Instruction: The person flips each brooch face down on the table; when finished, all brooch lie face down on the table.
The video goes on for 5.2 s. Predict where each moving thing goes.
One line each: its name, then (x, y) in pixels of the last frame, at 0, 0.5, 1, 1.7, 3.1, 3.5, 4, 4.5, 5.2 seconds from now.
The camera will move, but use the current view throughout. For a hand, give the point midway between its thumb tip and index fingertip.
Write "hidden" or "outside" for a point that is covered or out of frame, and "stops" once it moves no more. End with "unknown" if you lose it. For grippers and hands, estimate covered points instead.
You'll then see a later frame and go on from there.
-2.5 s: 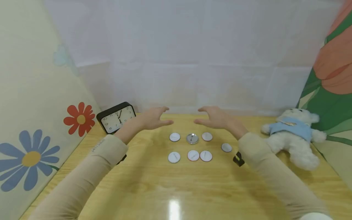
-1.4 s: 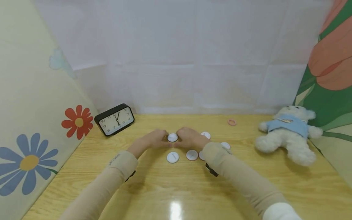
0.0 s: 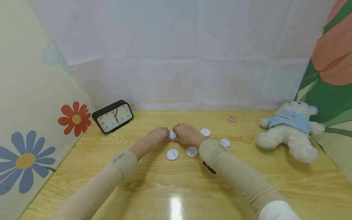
left hand: (158, 137) (158, 136) (158, 136) (159, 135) (158, 132) (159, 134) (161, 133) (176, 136) (177, 138)
right hand: (162, 136) (164, 135) (164, 135) (165, 133) (161, 130) (163, 133) (167, 131) (184, 132) (183, 136)

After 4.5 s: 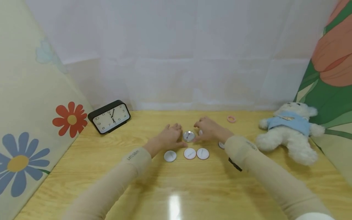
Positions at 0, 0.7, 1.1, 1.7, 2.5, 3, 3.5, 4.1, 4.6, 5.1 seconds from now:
left hand: (173, 137) (175, 139) (175, 139) (175, 139) (175, 135) (175, 132) (175, 135) (175, 135) (182, 136) (192, 137)
right hand: (182, 134) (181, 137) (180, 138) (182, 136) (182, 130) (180, 127) (180, 132) (181, 135) (190, 130) (199, 135)

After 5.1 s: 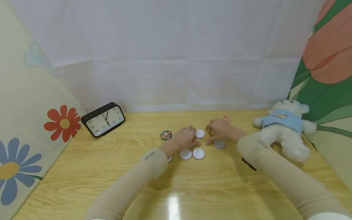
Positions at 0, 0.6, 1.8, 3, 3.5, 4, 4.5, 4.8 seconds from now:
left hand: (187, 137) (186, 137) (185, 134) (183, 133) (183, 131) (184, 133) (187, 131) (194, 131)
right hand: (194, 135) (191, 136) (190, 134) (186, 130) (188, 132) (189, 133) (196, 130) (204, 128)

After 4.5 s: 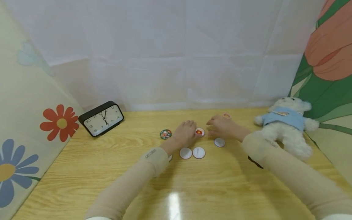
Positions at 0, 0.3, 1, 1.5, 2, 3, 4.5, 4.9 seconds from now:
purple round brooch: (219, 142) (219, 142) (219, 142) (219, 142) (219, 142) (220, 142) (217, 135) (217, 135)
left hand: (187, 130) (194, 130) (202, 130) (201, 133) (202, 135) stops
right hand: (196, 129) (204, 127) (210, 132) (207, 131) (206, 131) (205, 134) stops

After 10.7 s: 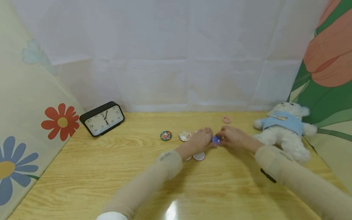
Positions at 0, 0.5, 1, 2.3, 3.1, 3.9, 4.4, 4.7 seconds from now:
left hand: (201, 140) (159, 153) (148, 163) (152, 162) stops
right hand: (206, 139) (182, 140) (161, 157) (157, 162) (157, 162) (157, 160) (154, 156) (154, 155)

